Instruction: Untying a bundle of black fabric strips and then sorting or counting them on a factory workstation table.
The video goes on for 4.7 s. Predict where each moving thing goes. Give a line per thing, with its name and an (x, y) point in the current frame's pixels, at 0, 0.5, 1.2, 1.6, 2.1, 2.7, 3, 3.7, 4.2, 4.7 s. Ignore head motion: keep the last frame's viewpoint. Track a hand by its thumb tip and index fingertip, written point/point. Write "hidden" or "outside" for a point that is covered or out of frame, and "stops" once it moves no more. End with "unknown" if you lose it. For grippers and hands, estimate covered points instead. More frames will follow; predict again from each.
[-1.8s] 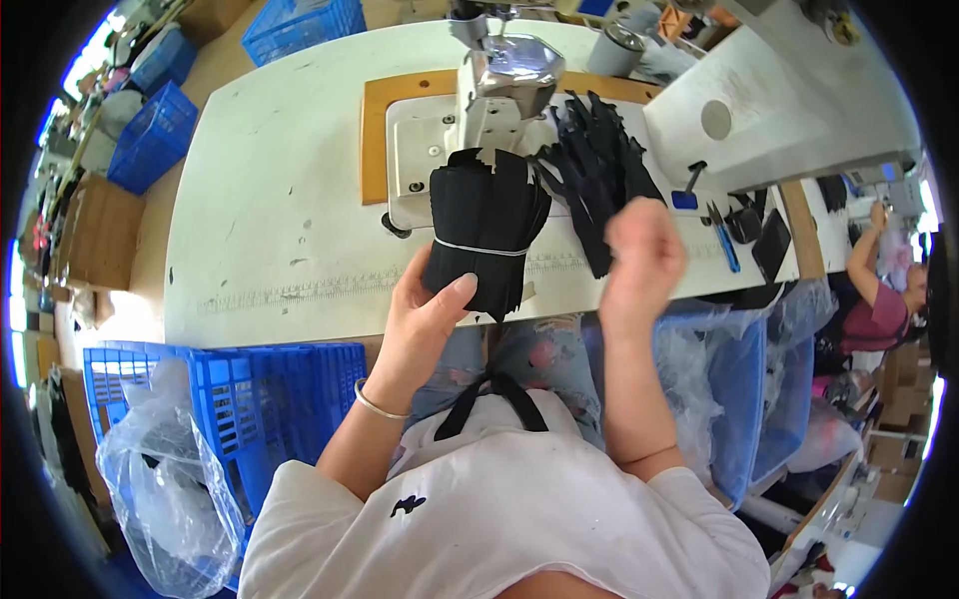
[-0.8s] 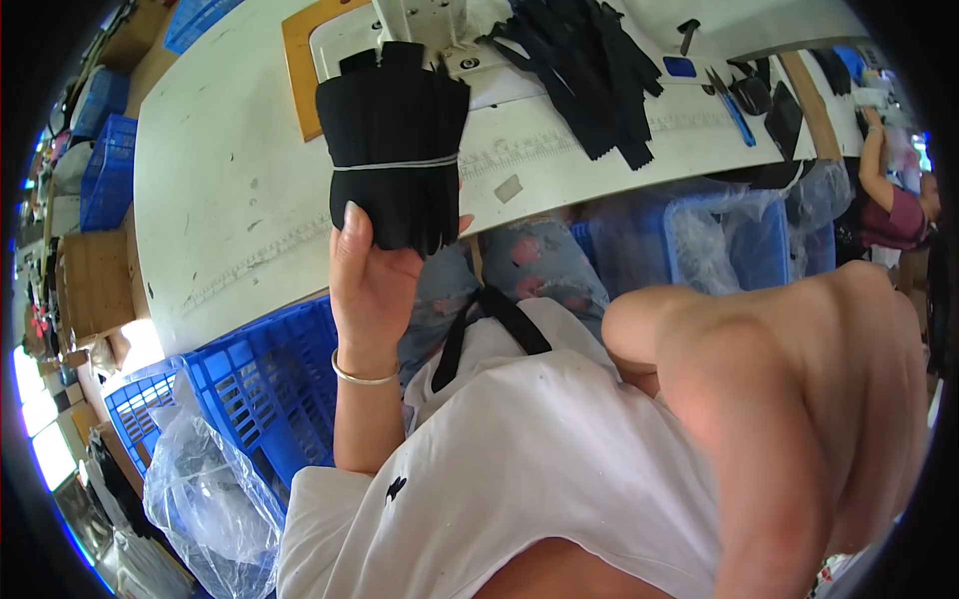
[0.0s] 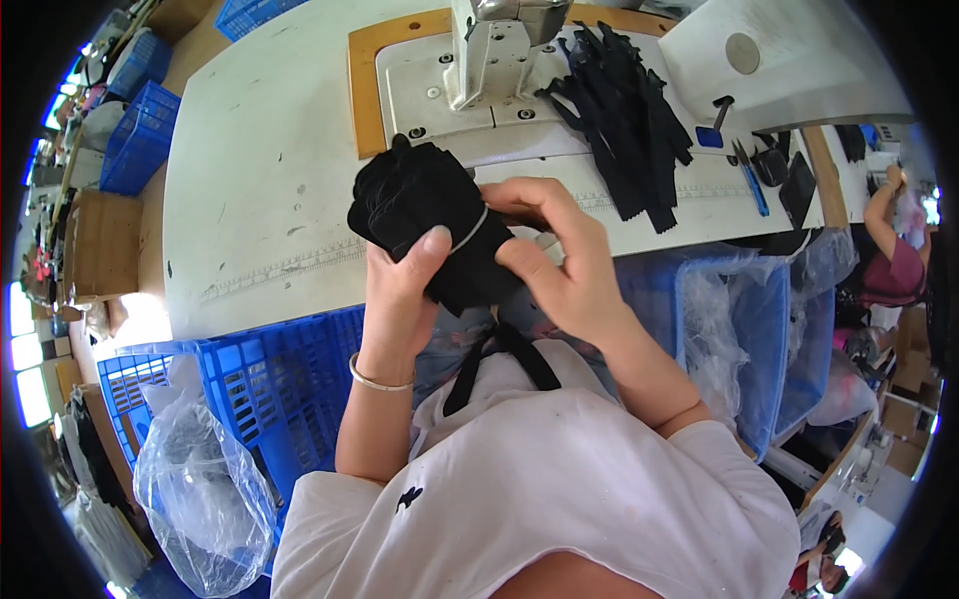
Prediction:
bundle of black fabric strips: (432, 225) (443, 239) (314, 190) (378, 212) (383, 200) (450, 182) (490, 185) (469, 218) (453, 228) (451, 226)
white elastic band: (470, 232) (471, 259) hidden hidden (713, 178) stops
thick stack of black fabric strips: hidden hidden hidden hidden hidden (327, 217) (308, 210) stops
left hand: (439, 231)/(432, 184) (426, 227)/(450, 197) (266, 169)/(301, 146) (362, 183)/(376, 170) (400, 204)/(352, 167) (338, 194)/(291, 188) (381, 195)/(286, 152) (474, 228)/(494, 202) (456, 247)/(482, 217) (460, 251)/(470, 206)
right hand: (485, 254)/(498, 199) (505, 291)/(523, 271) (541, 284)/(561, 271) (734, 169)/(742, 155) (405, 225)/(417, 157) (453, 183)/(443, 159) (502, 183)/(484, 155) (483, 244)/(509, 148) (500, 233)/(515, 209) (490, 226)/(491, 184)

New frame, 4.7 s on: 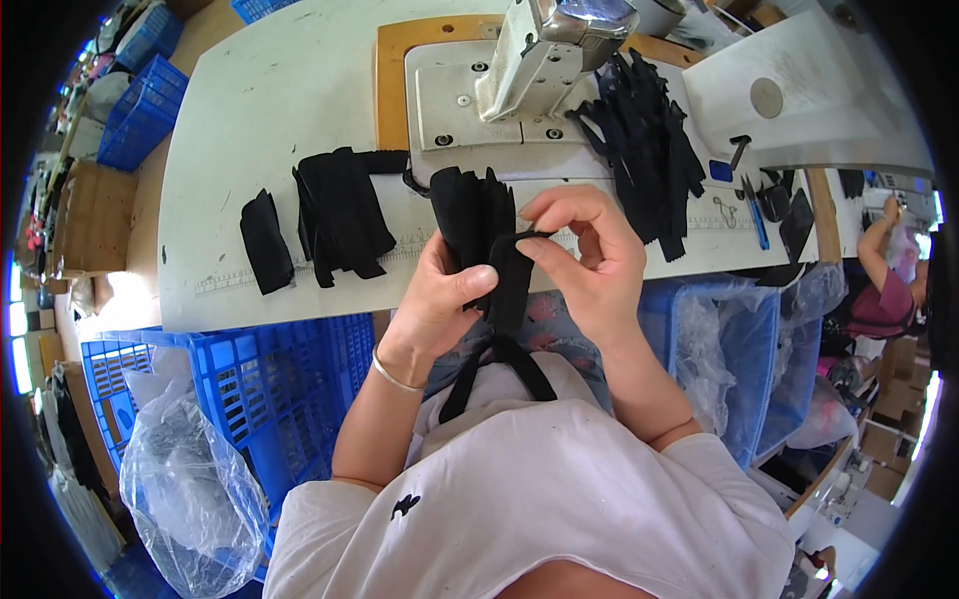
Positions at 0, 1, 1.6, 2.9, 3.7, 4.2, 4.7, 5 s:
left hand: (489, 266)/(495, 219) (484, 251)/(491, 219) (493, 247)/(491, 215) (501, 247)/(481, 223) (500, 247)/(488, 221) (505, 249)/(482, 222) (522, 261)/(490, 224) (520, 260)/(490, 221)
right hand: (521, 244)/(528, 202) (524, 239)/(542, 196) (516, 234)/(531, 213) (530, 217)/(537, 201) (534, 212)/(550, 187) (537, 227)/(539, 210) (544, 226)/(544, 209) (535, 228)/(535, 210)

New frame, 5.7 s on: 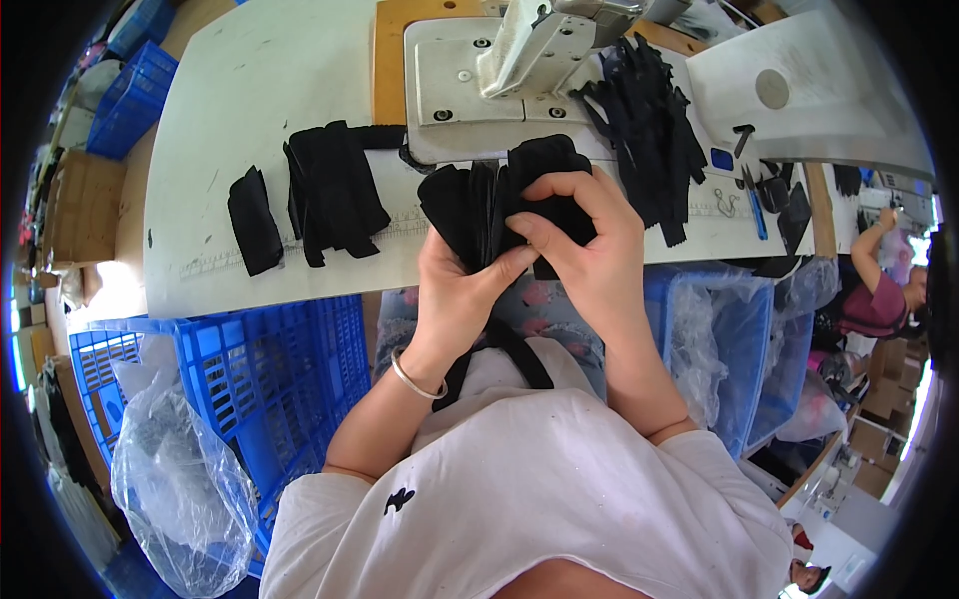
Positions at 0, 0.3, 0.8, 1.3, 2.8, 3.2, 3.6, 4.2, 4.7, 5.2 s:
bundle of black fabric strips: (482, 210) (480, 211) (475, 213) (473, 213) (448, 215) (475, 207) (477, 209) (475, 213) stops
stack of black fabric strips: hidden hidden hidden hidden (550, 204) (566, 198) (566, 197) (565, 189) stops
left hand: (527, 248)/(502, 212) (510, 239)/(491, 208) (497, 245)/(490, 208) (521, 254)/(496, 210) (499, 236)/(478, 204) (510, 249)/(487, 212) (506, 247)/(499, 218) (485, 240)/(495, 219) (480, 239)/(494, 217) (475, 235)/(487, 211)
right hand: (518, 220)/(539, 192) (527, 218)/(535, 199) (526, 224)/(531, 199) (527, 227)/(531, 204) (548, 203)/(551, 189) (532, 223)/(535, 202) (516, 231)/(532, 210) (539, 206)/(540, 192) (532, 216)/(538, 194) (515, 224)/(531, 202)

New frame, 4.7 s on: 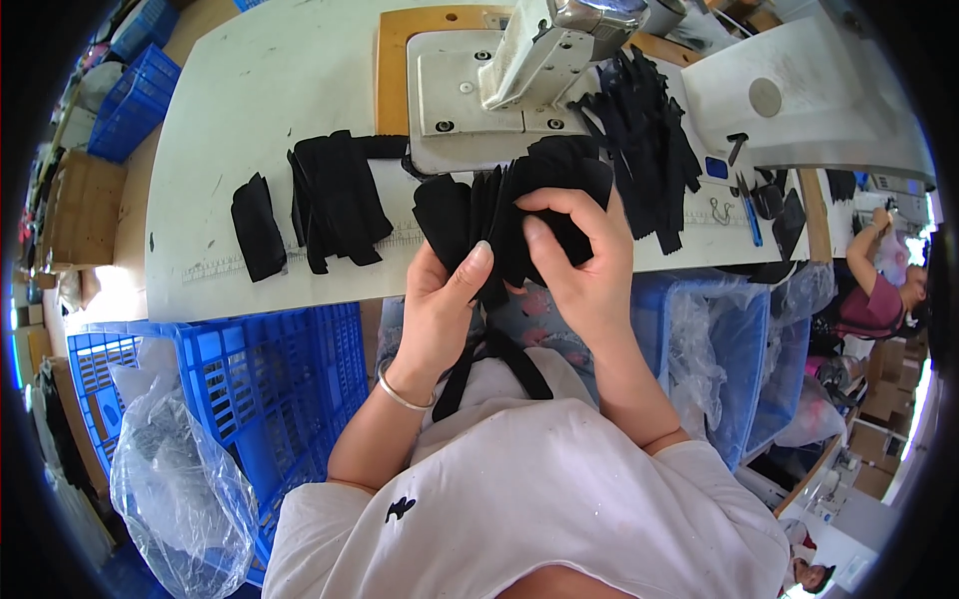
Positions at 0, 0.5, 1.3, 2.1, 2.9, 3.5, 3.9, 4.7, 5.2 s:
bundle of black fabric strips: (472, 225) (476, 224) (472, 225) (468, 228) (440, 205) (455, 155) hidden hidden hidden
stack of black fabric strips: (566, 195) (566, 194) (549, 193) (555, 195) (547, 187) (543, 182) (552, 187) stops
left hand: (481, 246)/(494, 226) (476, 242)/(488, 219) (471, 243)/(483, 219) (495, 247)/(488, 222) (471, 244)/(444, 189) (461, 168)/(459, 136) (401, 180)/(397, 164) (515, 316)/(505, 265) (538, 334)/(539, 306)
right hand: (532, 224)/(537, 203) (516, 232)/(530, 210) (512, 228)/(529, 205) (518, 230)/(529, 219) (523, 196)/(534, 182) (489, 182)/(508, 141) (503, 200)/(519, 149) (542, 278)/(546, 239) (565, 307)/(522, 279)

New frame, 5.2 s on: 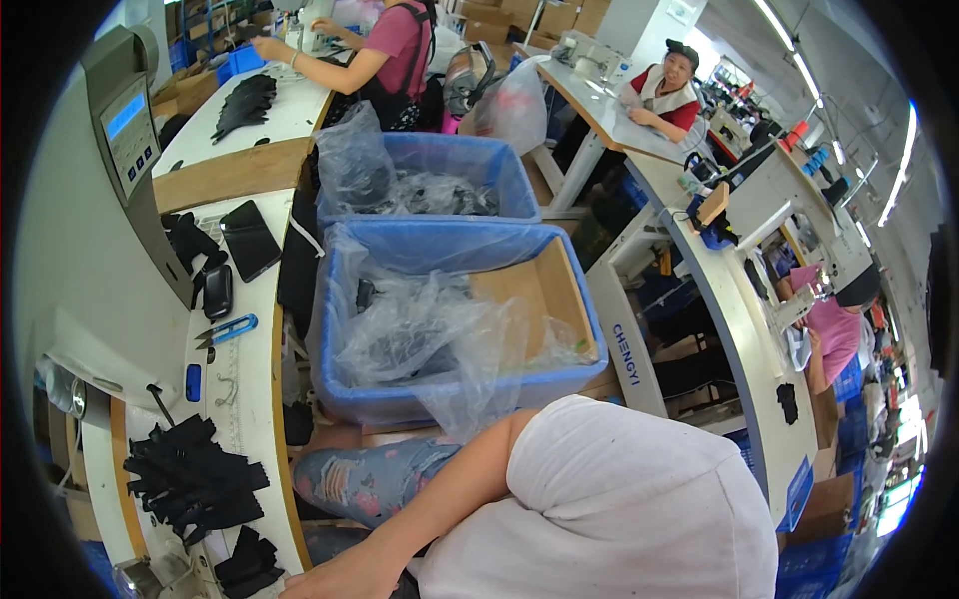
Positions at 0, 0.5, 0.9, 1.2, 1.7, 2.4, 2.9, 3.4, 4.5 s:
bundle of black fabric strips: hidden hidden outside (355, 593) (339, 582) (313, 583) (307, 585) (305, 581) (302, 570)
left hand: (366, 571)/(345, 559) (384, 568)/(368, 555) (387, 580)/(372, 568) (384, 567)/(364, 556) (386, 579)/(329, 554) (340, 586)/(300, 580) (335, 579)/(314, 588) (327, 576)/(325, 578) (318, 598)/(315, 589)
right hand: outside outside outside outside (278, 585)/(274, 587) (256, 569)/(256, 577) (253, 568)/(233, 562) (260, 568)/(240, 561) (255, 544)/(232, 534)

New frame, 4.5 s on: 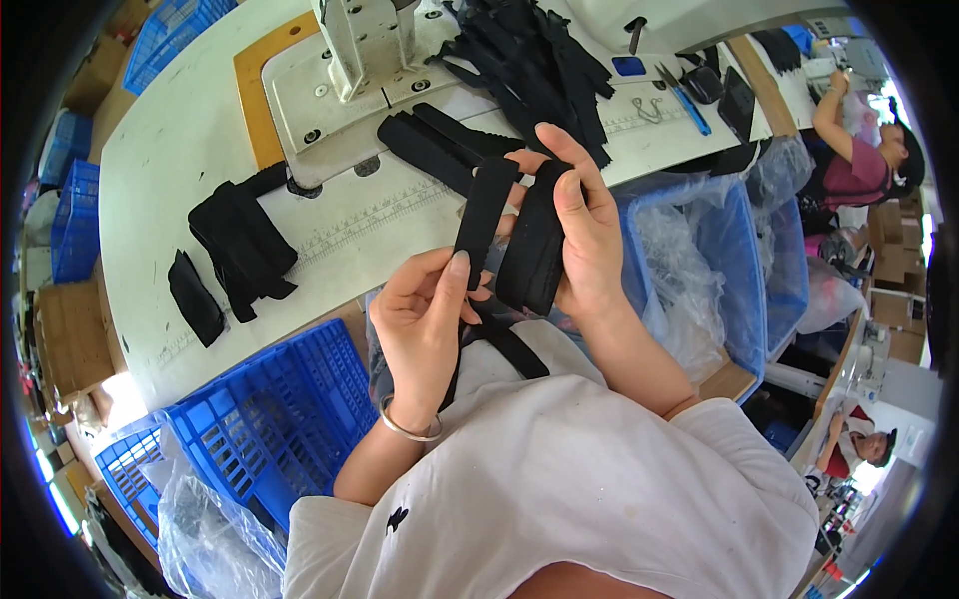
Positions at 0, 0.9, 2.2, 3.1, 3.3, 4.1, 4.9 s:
bundle of black fabric strips: (535, 240) (544, 227) (514, 246) (520, 247) (513, 249) (493, 245) (509, 248)
single black fabric strip: (484, 220) (505, 271) (491, 250) hidden hidden hidden hidden
left hand: (463, 261)/(467, 252) (456, 280)/(467, 269) (540, 280)/(522, 269) (500, 256)/(532, 243) (516, 262)/(535, 244) (475, 251)/(516, 247) (487, 261)/(519, 266)
right hand: (576, 173)/(540, 132) (586, 167)/(547, 120) (552, 175)/(505, 138) (547, 186)/(515, 123) (547, 196)/(513, 132) (520, 237)/(519, 188) (520, 228)/(521, 185)

